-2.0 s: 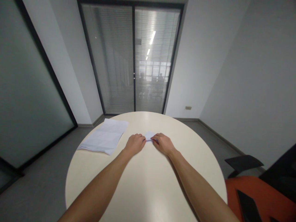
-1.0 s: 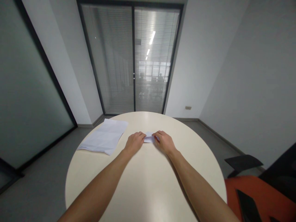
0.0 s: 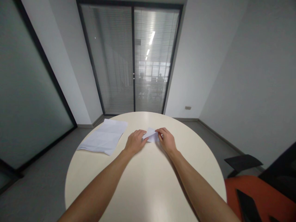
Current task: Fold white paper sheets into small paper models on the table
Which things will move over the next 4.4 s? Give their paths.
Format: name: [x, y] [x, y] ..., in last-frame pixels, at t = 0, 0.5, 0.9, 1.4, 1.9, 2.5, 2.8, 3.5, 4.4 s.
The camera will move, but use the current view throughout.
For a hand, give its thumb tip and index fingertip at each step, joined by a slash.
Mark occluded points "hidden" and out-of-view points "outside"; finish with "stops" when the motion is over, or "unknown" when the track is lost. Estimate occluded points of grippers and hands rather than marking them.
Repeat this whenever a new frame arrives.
left hand: [147, 138]/[147, 134] [148, 138]/[149, 133] [146, 137]/[149, 132] [146, 137]/[150, 133] [146, 138]/[150, 135] [146, 139]/[150, 136] [147, 139]/[150, 137] [147, 139]/[150, 138] [147, 140]/[148, 139]
right hand: [160, 134]/[155, 132] [160, 132]/[157, 131] [160, 131]/[157, 130] [159, 134]/[155, 133] [158, 134]/[155, 130] [156, 139]/[152, 135] [155, 139]/[152, 136] [154, 138]/[153, 137] [151, 140]/[149, 139]

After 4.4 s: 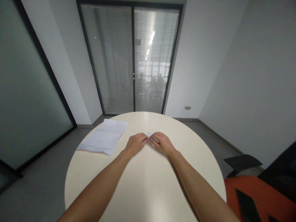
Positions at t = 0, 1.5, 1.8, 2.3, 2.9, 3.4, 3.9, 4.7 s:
folded white paper: [149, 136] [149, 142] [150, 143] [151, 143] [150, 143] [149, 143] [149, 145] [149, 145]
left hand: [147, 140]/[148, 139] [147, 144]/[148, 142] [146, 145]/[148, 142] [147, 146]/[148, 142] [148, 147]/[147, 143] [146, 145]/[147, 141] stops
right hand: [151, 140]/[149, 140] [151, 146]/[149, 139] [151, 146]/[151, 138] [155, 140]/[152, 138] [155, 141]/[152, 140] [153, 144]/[150, 142] [150, 149]/[147, 141] [150, 147]/[147, 139]

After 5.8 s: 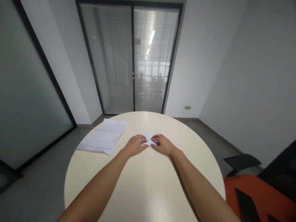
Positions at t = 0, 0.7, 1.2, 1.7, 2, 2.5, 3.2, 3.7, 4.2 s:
left hand: [148, 145]/[148, 142] [147, 144]/[147, 141] [147, 142]/[146, 142] [144, 138]/[145, 138] [143, 139]/[145, 137] [143, 139]/[144, 138] stops
right hand: [151, 145]/[150, 141] [153, 148]/[150, 143] [154, 145]/[150, 143] [154, 139]/[154, 141] [155, 139]/[152, 135] [156, 141]/[152, 134] [155, 141]/[151, 140] [156, 141]/[150, 140] [151, 144]/[145, 140]

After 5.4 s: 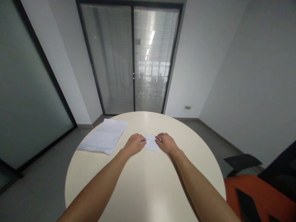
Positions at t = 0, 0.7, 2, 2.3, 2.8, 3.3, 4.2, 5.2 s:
folded white paper: [151, 142] [152, 146] [151, 144] [151, 136] [152, 135] [151, 137] stops
left hand: [145, 142]/[147, 141] [147, 146]/[148, 144] [145, 138]/[147, 137] [143, 134]/[143, 133] [143, 135]/[144, 133] [142, 137]/[146, 137] [144, 140]/[144, 142] [143, 140]/[145, 136]
right hand: [156, 140]/[155, 138] [156, 140]/[155, 138] [154, 135]/[155, 130] [153, 140]/[155, 132] [156, 138]/[155, 134] [159, 139]/[154, 138] [158, 141]/[154, 140] [156, 139]/[153, 136]

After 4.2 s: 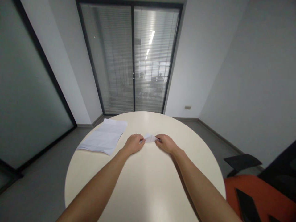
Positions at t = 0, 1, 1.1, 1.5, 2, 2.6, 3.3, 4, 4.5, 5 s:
left hand: [144, 140]/[144, 142] [143, 140]/[145, 136] [143, 140]/[145, 136] [143, 141]/[146, 134] [143, 141]/[147, 138] [146, 142]/[147, 141] [147, 145]/[149, 142] stops

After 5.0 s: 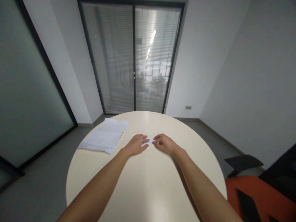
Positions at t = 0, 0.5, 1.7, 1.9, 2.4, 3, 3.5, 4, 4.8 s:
folded white paper: [150, 142] [151, 141] [152, 137] [153, 137] [155, 137] [152, 139] [151, 141] stops
left hand: [148, 145]/[149, 141] [147, 144]/[149, 141] [143, 136]/[145, 136] [144, 136]/[145, 136] [148, 142]/[150, 140] [146, 140]/[148, 135] [145, 138]/[146, 136] [143, 139]/[144, 138] [145, 142]/[147, 140]
right hand: [155, 144]/[151, 143] [158, 143]/[155, 143] [160, 137]/[159, 138] [161, 136]/[160, 137] [160, 133]/[159, 133] [157, 135]/[156, 133] [155, 136]/[154, 137] [152, 141]/[151, 141] [151, 148]/[149, 147]

